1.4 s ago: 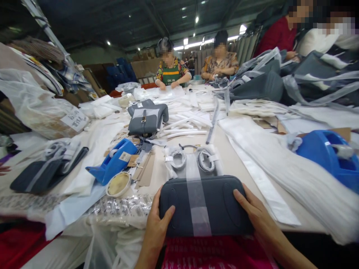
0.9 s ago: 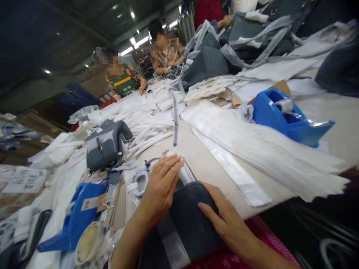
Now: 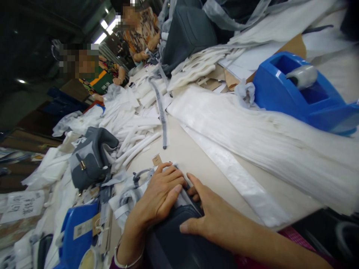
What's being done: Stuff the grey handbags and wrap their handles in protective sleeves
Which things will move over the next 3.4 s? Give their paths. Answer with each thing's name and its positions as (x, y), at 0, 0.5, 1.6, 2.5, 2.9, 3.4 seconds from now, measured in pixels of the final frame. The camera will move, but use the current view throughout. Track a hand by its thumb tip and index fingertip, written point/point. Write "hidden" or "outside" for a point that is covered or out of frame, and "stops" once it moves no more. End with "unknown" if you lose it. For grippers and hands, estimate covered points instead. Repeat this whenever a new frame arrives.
grey handbag with coiled wrapped handles: (177, 232) (157, 223) (160, 227) (169, 231) (172, 238) (170, 243)
white foam strip: hidden hidden hidden (213, 225) (211, 219) (196, 206)
left hand: (181, 187)/(188, 193) (182, 235)/(183, 196) (176, 229)/(178, 202) (180, 228)/(181, 196) (182, 213)/(182, 198) (184, 210)/(183, 197)
right hand: (182, 228)/(185, 173) (177, 216)/(186, 168) unknown

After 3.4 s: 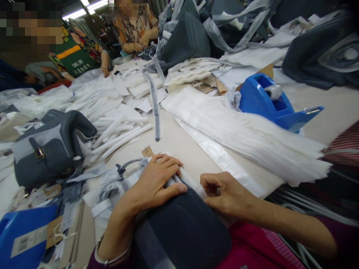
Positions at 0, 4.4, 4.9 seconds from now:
left hand: (189, 188)/(183, 181) (77, 153)/(91, 149) (129, 110)/(134, 109)

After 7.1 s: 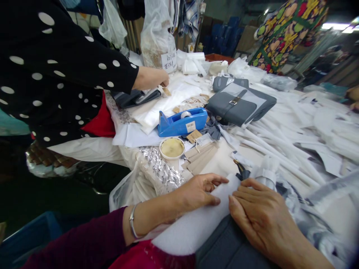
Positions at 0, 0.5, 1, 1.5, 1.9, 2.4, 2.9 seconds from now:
grey handbag with coiled wrapped handles: (258, 239) (248, 241) (235, 236) (238, 237) (244, 235) (241, 228) (238, 224)
white foam strip: (195, 224) (188, 222) (201, 209) (207, 206) (206, 207) (208, 205) (210, 204)
left hand: (223, 210)/(229, 186) (187, 208)/(215, 203) (193, 216)/(198, 220) (205, 214)/(202, 214) (214, 238)/(207, 207) (216, 245)/(212, 218) (207, 225)/(210, 220)
right hand: (230, 199)/(237, 220) (215, 194)/(222, 213) (213, 196)/(222, 214) (213, 196)/(210, 200) (214, 201)/(218, 210) (214, 198)/(218, 205) (221, 193)/(216, 195)

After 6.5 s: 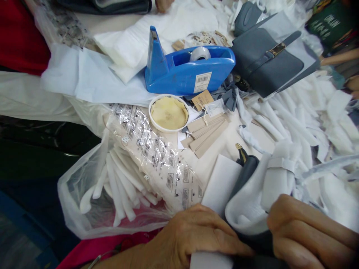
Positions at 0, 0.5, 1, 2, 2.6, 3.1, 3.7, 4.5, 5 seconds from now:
grey handbag with coiled wrapped handles: hidden hidden (293, 268) (289, 268) (284, 263) (287, 256) (311, 268) (282, 256) outside
white foam strip: (216, 202) (227, 203) (229, 197) (227, 207) (216, 185) (216, 187) (227, 181) (231, 178) (230, 216)
left hand: outside/(253, 264) (253, 251)/(268, 235) (261, 241)/(264, 230) (236, 244)/(230, 235) (233, 247)/(245, 267) (214, 205)/(225, 198) (221, 195)/(228, 164) (227, 197)/(228, 168) (244, 194)/(245, 182)

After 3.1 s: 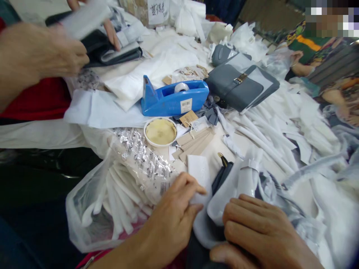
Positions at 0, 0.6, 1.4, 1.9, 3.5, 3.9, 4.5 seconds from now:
grey handbag with coiled wrapped handles: (247, 235) (263, 243) (256, 246) (264, 267) hidden outside (282, 76)
white foam strip: (200, 191) (211, 186) (216, 183) (211, 213) hidden hidden hidden
left hand: (199, 206)/(208, 199) (207, 198)/(212, 171) (213, 200)/(213, 174) (217, 191)/(225, 184) unknown
right hand: (211, 244)/(233, 249) (213, 248)/(227, 250) (207, 238)/(218, 242) (232, 211)/(220, 217) unknown

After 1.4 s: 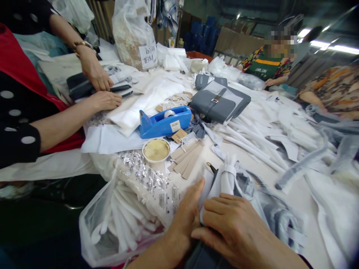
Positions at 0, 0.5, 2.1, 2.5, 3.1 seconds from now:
grey handbag with coiled wrapped handles: (238, 235) (241, 250) hidden (331, 80) (254, 90)
white foam strip: (206, 188) (200, 213) hidden hidden hidden
left hand: (205, 204)/(204, 181) (200, 191)/(212, 187) unknown
right hand: (193, 230)/(204, 234) (211, 206)/(204, 213) unknown

